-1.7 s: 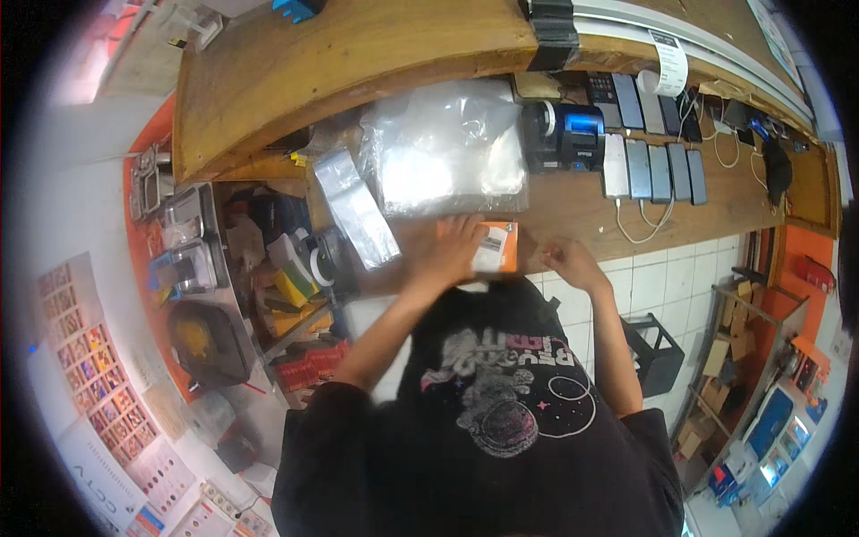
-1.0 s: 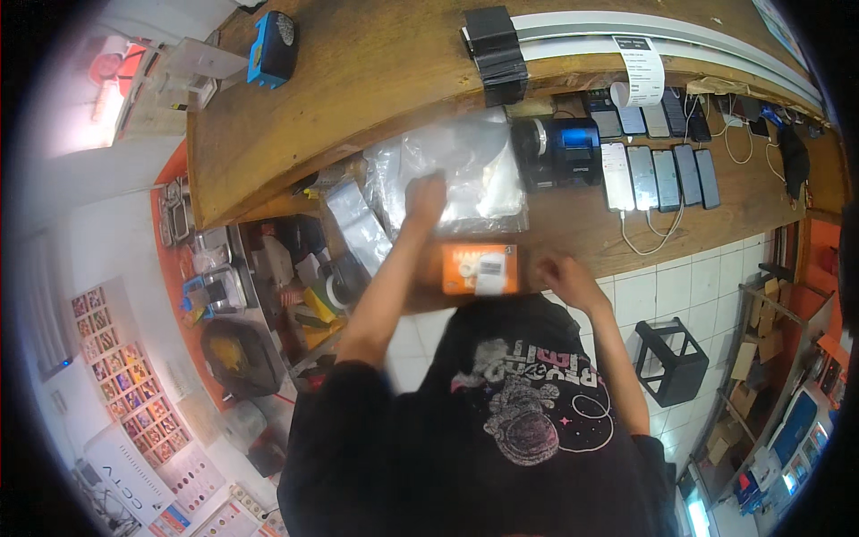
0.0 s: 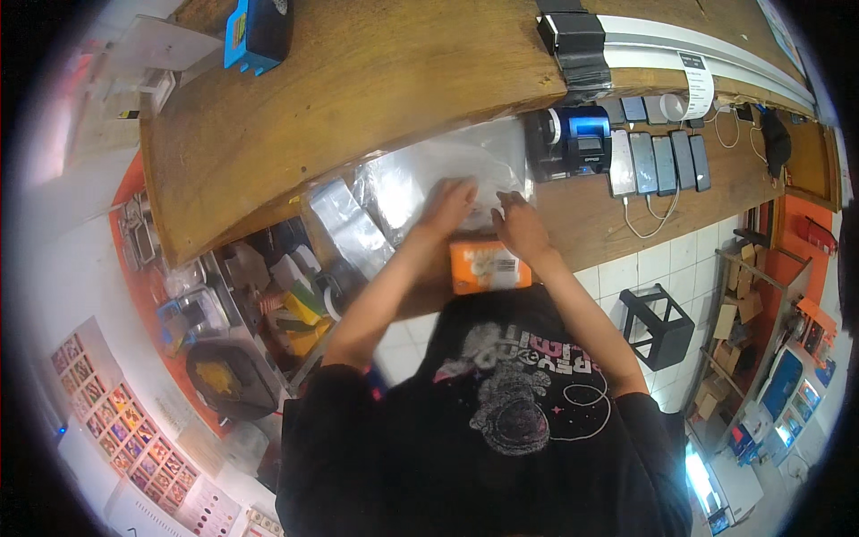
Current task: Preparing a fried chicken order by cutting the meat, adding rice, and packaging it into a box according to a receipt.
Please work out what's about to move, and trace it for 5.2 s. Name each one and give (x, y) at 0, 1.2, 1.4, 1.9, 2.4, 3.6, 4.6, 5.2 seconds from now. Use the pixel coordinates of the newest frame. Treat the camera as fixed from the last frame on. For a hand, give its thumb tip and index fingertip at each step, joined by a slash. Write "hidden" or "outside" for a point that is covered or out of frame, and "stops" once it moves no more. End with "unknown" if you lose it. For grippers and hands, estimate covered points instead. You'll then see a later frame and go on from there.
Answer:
clear plastic bag: (454, 181) (440, 261) (415, 258) (435, 276) (512, 236) (577, 277) (474, 301) (407, 340)
left hand: (474, 201)/(473, 196) (333, 331)/(320, 327) (274, 274)/(275, 278) (326, 260)/(300, 221) (532, 296)/(528, 282) (504, 318)/(499, 296) (444, 343)/(410, 309) (379, 369)/(346, 344)
right hand: (496, 212)/(498, 197) (445, 211)/(442, 182) (463, 251)/(450, 224) (598, 303)/(532, 266) (536, 278)/(532, 260) (665, 261)/(670, 253) (470, 326)/(460, 317) (464, 354)/(442, 349)

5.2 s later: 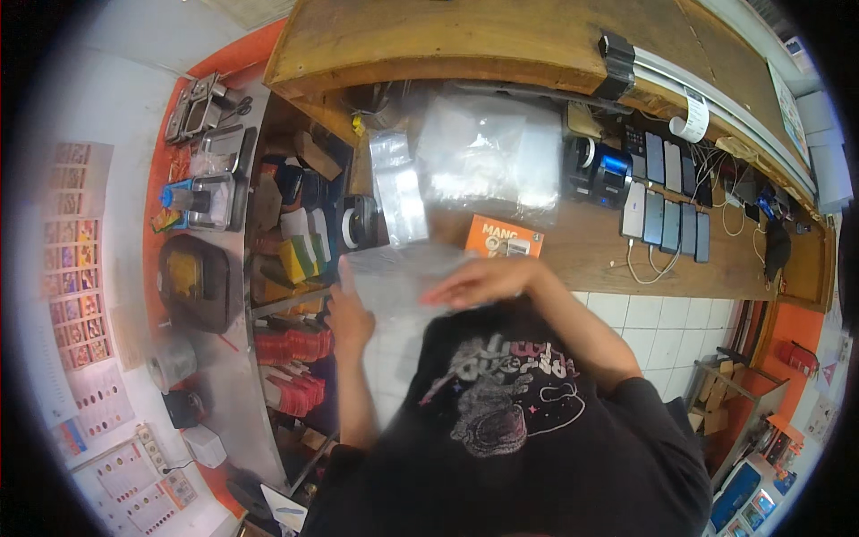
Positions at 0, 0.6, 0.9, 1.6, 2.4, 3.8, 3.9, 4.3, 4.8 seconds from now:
orange takeaway box: (505, 242) (520, 240) (600, 191) (472, 273) (473, 252) stops
clear plastic bag: (403, 282) (440, 276) (495, 247) (478, 266) (479, 268) (454, 249) (458, 254) (465, 258) (479, 263)
left hand: (358, 310)/(340, 267) (421, 284)/(430, 238) (512, 271)/(526, 213) (425, 279)/(426, 221) (425, 312)/(416, 263) (396, 281)/(403, 238) (402, 289)/(390, 231) (462, 277)/(457, 253) (491, 261)/(484, 240)
right hand: (459, 298)/(438, 291) (504, 259)/(512, 209) (578, 235)/(637, 171) (460, 275)/(453, 247) (562, 76)/(564, 70) (540, 276)/(520, 267) (559, 253)/(539, 224) (472, 265)/(475, 234) (518, 243)/(504, 224)

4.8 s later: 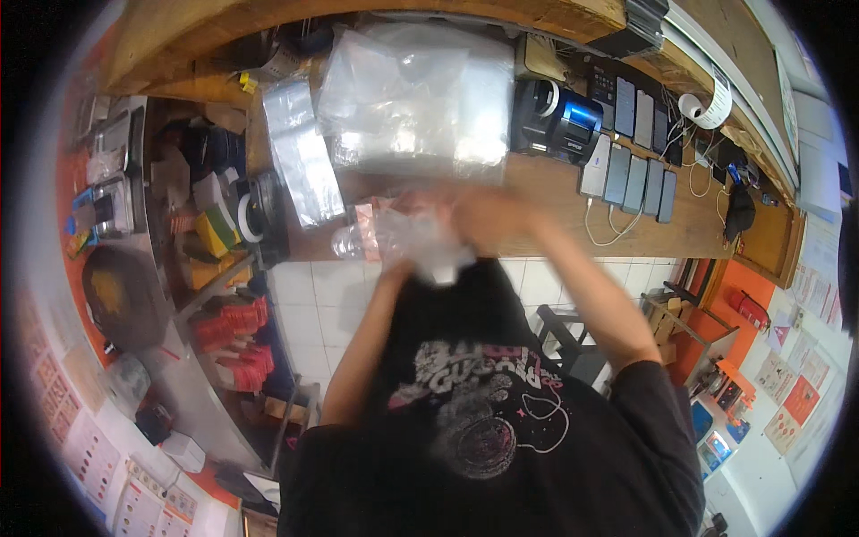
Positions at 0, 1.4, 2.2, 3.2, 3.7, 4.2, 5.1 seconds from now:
orange takeaway box: (407, 226) (424, 216) (417, 205) (417, 187) (425, 190) (419, 184) (397, 209)
clear plastic bag: (409, 234) (415, 231) (406, 222) (405, 193) (413, 198) (410, 187) (389, 206)
left hand: (423, 226)/(414, 201) (418, 241)/(413, 219) (418, 238)/(414, 216) (409, 223)/(405, 197) (406, 219)/(405, 205) (409, 211)/(405, 195) (412, 268)/(404, 271)
right hand: (457, 215)/(438, 189) (564, 69)/(566, 65) (434, 217)/(431, 211) (430, 217)/(430, 207) (439, 226)/(432, 223) (426, 218)/(425, 211) (571, 185)/(585, 167)

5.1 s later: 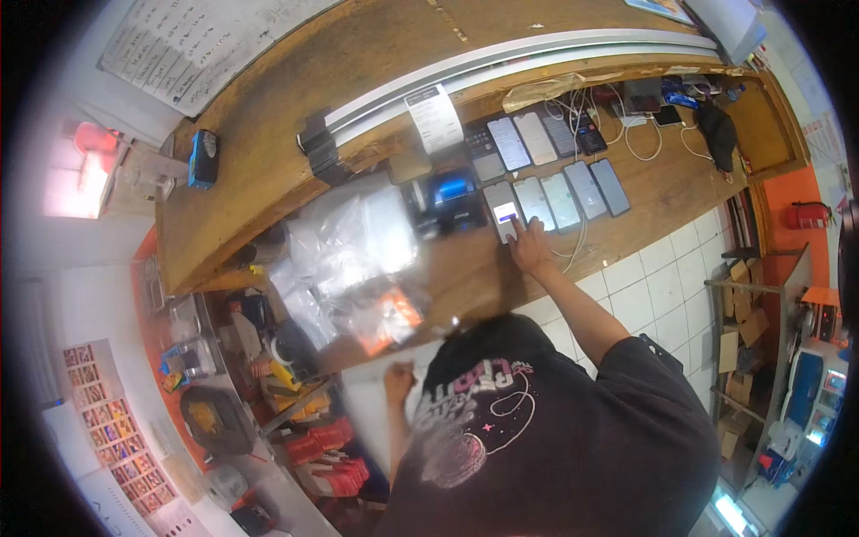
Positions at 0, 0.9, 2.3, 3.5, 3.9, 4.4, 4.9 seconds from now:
orange takeaway box: (385, 321) (391, 319) (396, 311) (396, 311) (396, 311) (396, 311) (407, 297)
clear plastic bag: (378, 321) (382, 322) (397, 308) (397, 308) (397, 308) (397, 308) (396, 300)
white receipt with black header: (435, 119) (442, 167) (357, 385) (322, 389) (331, 382) (369, 357) hidden
left hand: (411, 361)/(409, 366) (381, 340)/(367, 331) (356, 387)/(355, 381) (319, 386)/(324, 379) (323, 372)/(327, 370) (355, 356)/(358, 350) (382, 305)/(373, 295)
right hand: (510, 239)/(515, 216) (456, 183)/(451, 171) (412, 283)/(412, 271) (328, 395)/(334, 395) (338, 395)/(345, 396) (373, 377)/(379, 376) (406, 331)/(405, 328)

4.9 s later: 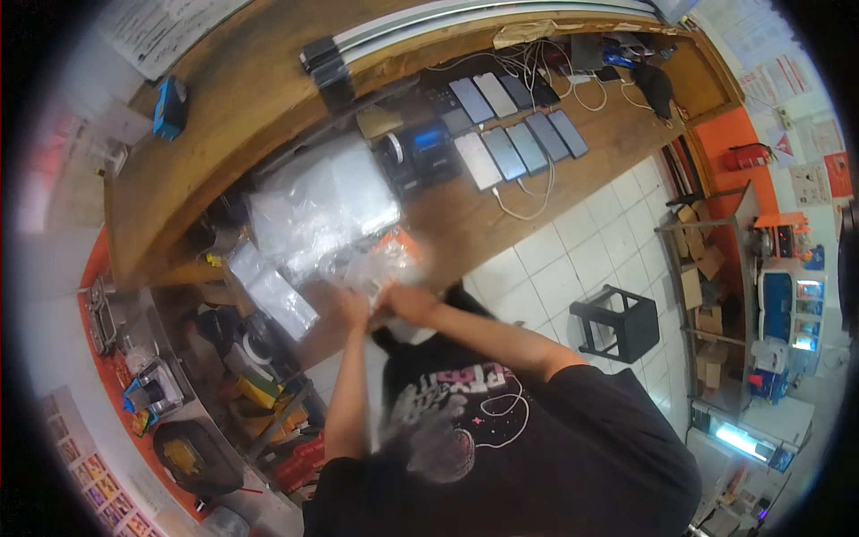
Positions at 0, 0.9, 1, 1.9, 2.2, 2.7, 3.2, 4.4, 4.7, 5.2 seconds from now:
orange takeaway box: (388, 260) (398, 253) (401, 246) (285, 100) (244, 45) hidden hidden hidden hidden hidden
clear plastic bag: (376, 267) (386, 260) (386, 258) (277, 96) (243, 38) hidden hidden hidden hidden hidden
left hand: (356, 281)/(344, 274) (392, 280)/(378, 268) (375, 273)/(364, 266) unknown
right hand: (390, 301)/(386, 299) (474, 183)/(470, 161) (482, 191)/(478, 169) (496, 204)/(490, 188) (494, 182)/(488, 167) (491, 185)/(484, 170) (496, 196)/(492, 187) (508, 280)/(514, 281) (535, 293)/(520, 292) (540, 283)/(527, 280)

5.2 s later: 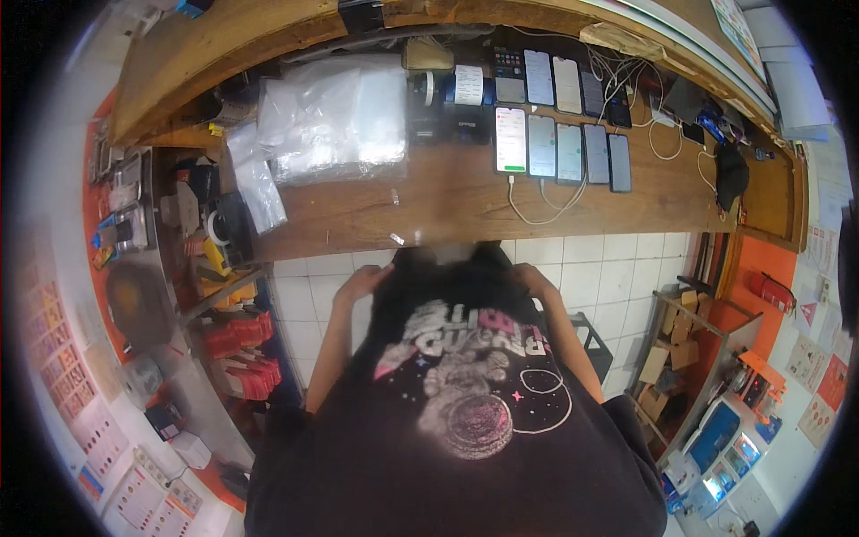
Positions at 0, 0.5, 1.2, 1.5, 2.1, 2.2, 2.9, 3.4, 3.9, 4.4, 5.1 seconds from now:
white receipt with QR code: (468, 86) (468, 86) (468, 86) (468, 86) (465, 80) (467, 82) (471, 72) (471, 69) (476, 71) (478, 83) (483, 80)
left hand: (388, 268)/(380, 283) (443, 281)/(439, 287) (382, 272)/(381, 277) (367, 306)/(366, 306) (370, 261)/(372, 261) (371, 265)/(373, 266) (373, 270)/(375, 267) (379, 283)/(380, 276) (379, 276)/(380, 271) (381, 280)/(382, 276) (389, 260)/(391, 256)
right hand: (514, 285)/(503, 274) (567, 297)/(549, 280) (527, 277)/(512, 258) (508, 220)/(507, 216) (476, 106)/(488, 88) (476, 109)/(486, 94) (488, 76)/(488, 75) (488, 75)/(488, 72) (492, 74)/(493, 74) (493, 98)/(491, 94) (498, 98)/(498, 92)

